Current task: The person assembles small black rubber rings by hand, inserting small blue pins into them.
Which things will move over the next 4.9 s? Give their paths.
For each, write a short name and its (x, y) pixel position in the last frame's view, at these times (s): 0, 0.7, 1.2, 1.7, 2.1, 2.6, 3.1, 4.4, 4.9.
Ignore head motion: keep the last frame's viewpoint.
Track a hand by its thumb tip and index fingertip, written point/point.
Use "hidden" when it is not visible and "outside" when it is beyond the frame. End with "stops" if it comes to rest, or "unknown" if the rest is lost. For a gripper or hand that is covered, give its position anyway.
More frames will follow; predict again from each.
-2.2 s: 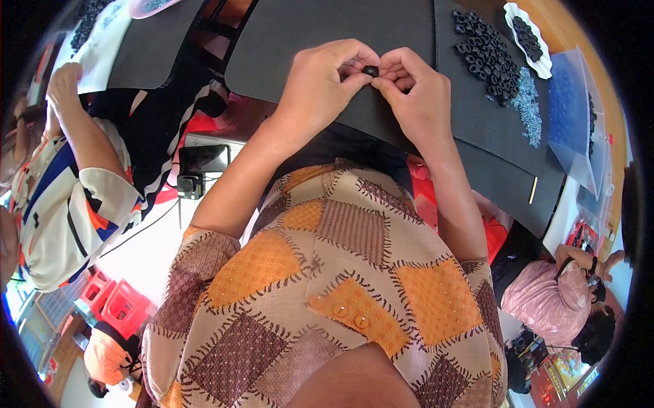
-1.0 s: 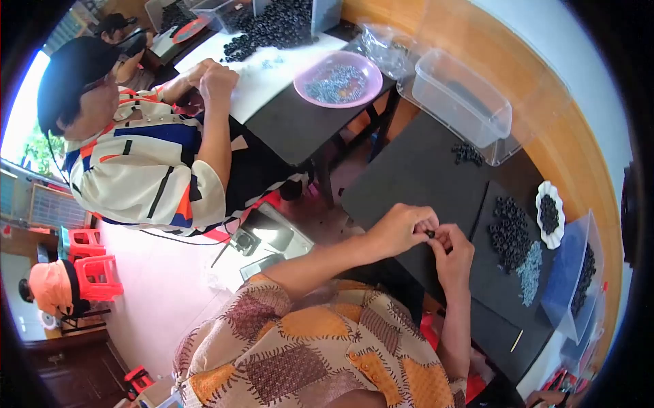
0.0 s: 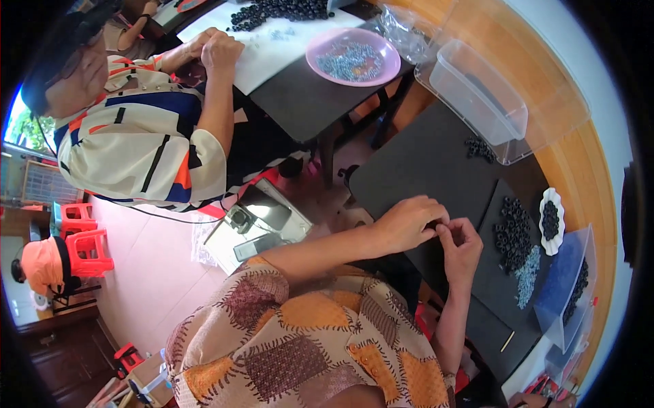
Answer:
clear plastic tub: (477, 93) (477, 93) (477, 93) (477, 93) (495, 88) (386, 22) (262, 10) hidden outside
left hand: (439, 234)/(444, 223) (427, 231)/(435, 223) (434, 228)/(441, 211) (462, 135)/(486, 109) (479, 102)/(477, 93) (339, 25)/(329, 15) outside outside (300, 14)/(298, 3)
right hand: (443, 226)/(447, 230) (454, 213)/(463, 194) (438, 236)/(437, 225) (436, 229)/(437, 222) (439, 229)/(441, 223) stops

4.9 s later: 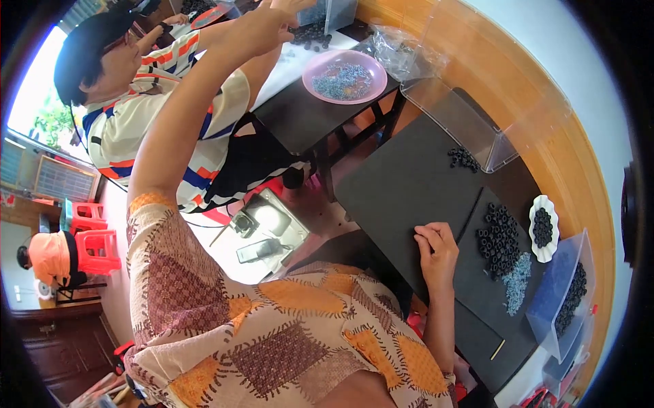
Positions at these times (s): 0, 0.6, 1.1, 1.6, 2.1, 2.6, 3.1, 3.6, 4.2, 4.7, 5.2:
clear plastic tub: (312, 14) (312, 14) (312, 14) (312, 14) (312, 14) (359, 91) (461, 168) (482, 170) (459, 112) (466, 114) (472, 123)
left hand: (291, 38)/(290, 28) (322, 164)/(329, 147) (325, 209)/(333, 196) (334, 198)/(344, 183) (280, 69)/(281, 43) (302, 98)/(305, 88) (414, 136)/(426, 134) (452, 135)/(456, 133) (433, 93)/(435, 87) (445, 101)/(448, 95) (458, 113)/(463, 107)

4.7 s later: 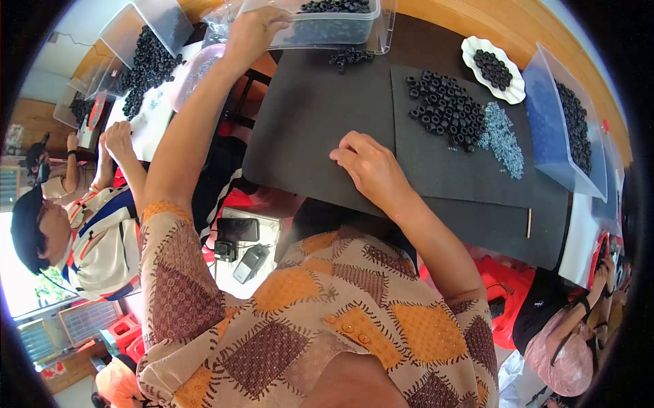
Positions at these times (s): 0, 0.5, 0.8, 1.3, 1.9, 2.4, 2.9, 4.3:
small pile of black rubber plugs: (350, 58) (350, 58) (350, 58) (370, 68) hidden hidden hidden (364, 78)
left hand: (287, 24)/(287, 17) (307, 24)/(307, 14) (356, 70)/(362, 51) (369, 73)/(374, 55) (396, 82)/(393, 63) (406, 90)/(403, 70) (402, 94)/(398, 89) (366, 137)/(372, 128)
right hand: (344, 161)/(339, 157) (350, 163)/(342, 157) (348, 163)/(341, 157) (349, 162)/(341, 156) (357, 168)/(351, 162) (362, 172)/(356, 167) (360, 168)/(354, 162) (368, 141)/(368, 130)

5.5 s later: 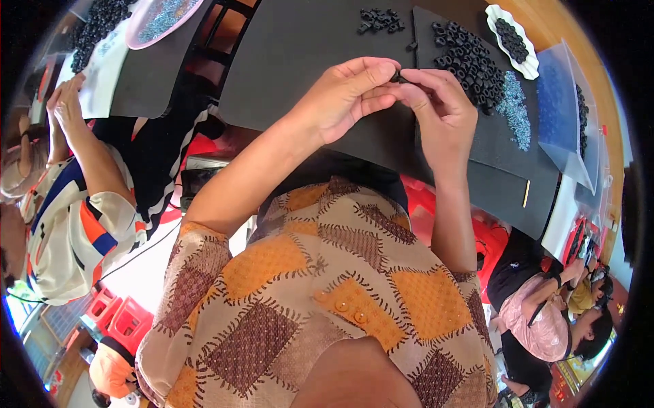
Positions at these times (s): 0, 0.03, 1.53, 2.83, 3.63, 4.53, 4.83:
black rubber ring: (395, 75) (395, 76) (391, 90) (382, 91) (368, 95) (365, 100) (363, 102)
small black rubber plug: (404, 80) (403, 80) (404, 95) (394, 97) hidden hidden hidden
left hand: (380, 68)/(395, 67) (380, 68)/(395, 67) (380, 93)/(388, 79) (375, 102)/(383, 80) (365, 102)/(370, 89) (365, 106)/(366, 94) (363, 109)/(360, 96)
right hand: (400, 87)/(406, 78) (402, 88)/(407, 78) (405, 104)/(411, 92) (392, 108)/(399, 96) (370, 103)/(378, 94) (368, 103)/(378, 101) (372, 106)/(378, 104)

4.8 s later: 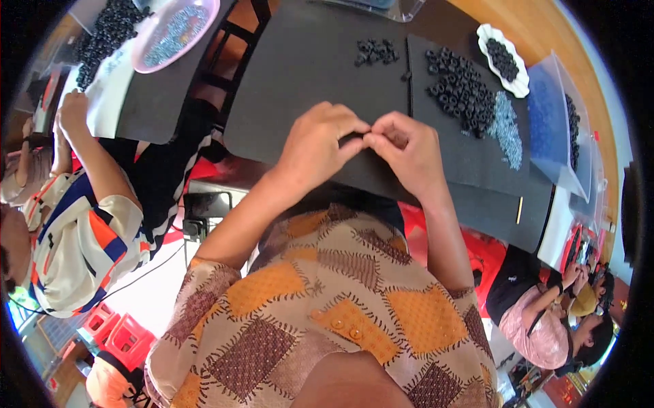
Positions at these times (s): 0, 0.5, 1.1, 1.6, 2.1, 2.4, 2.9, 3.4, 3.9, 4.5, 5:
black rubber ring: (362, 135) hidden hidden hidden (375, 127) (379, 127) (539, 120) hidden hidden hidden hidden
left hand: (361, 142)/(359, 129) (356, 141)/(353, 126) (359, 141)/(359, 126) (357, 137)/(354, 126) (368, 127)/(371, 124) (363, 123)/(376, 126) (380, 108)/(374, 120) (450, 140)/(455, 129) (440, 136)/(436, 131) (410, 70)/(414, 58) (379, 52)/(378, 43)
right hand: (370, 139)/(375, 137) (309, 83)/(324, 22) (320, 108)/(324, 45) (333, 89)/(340, 40) (375, 141)/(372, 110) (378, 137)/(381, 115) (534, 128)/(541, 115) (574, 123)/(580, 115) (469, 138)/(476, 133) (458, 149)/(463, 142) (459, 146)/(463, 144)

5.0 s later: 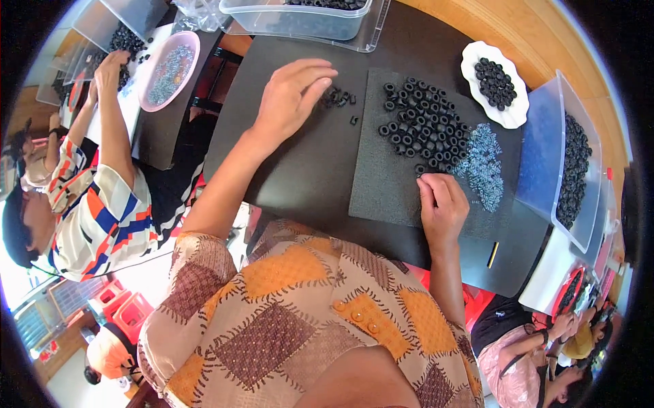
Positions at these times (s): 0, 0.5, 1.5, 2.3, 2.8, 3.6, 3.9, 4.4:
small pile of black rubber plugs: (335, 97) (343, 122) (317, 118) stops
black rubber ring: (420, 169) (420, 169) (420, 169) (427, 165) (373, 158) (362, 155) (358, 154) (332, 138)
left hand: (331, 88)/(335, 76) (351, 130)/(352, 117) (359, 189)/(367, 177) (348, 177)/(351, 171) (359, 156)/(367, 155) (349, 156)/(354, 151) (347, 157)/(356, 150) (315, 143)/(329, 128)
right hand: (421, 181)/(425, 180) (419, 180)/(423, 178) (362, 193)/(367, 187) (427, 172)/(429, 160) (366, 166)/(372, 158) (356, 160)/(358, 148) (360, 160)/(363, 152) (356, 143)/(357, 132)

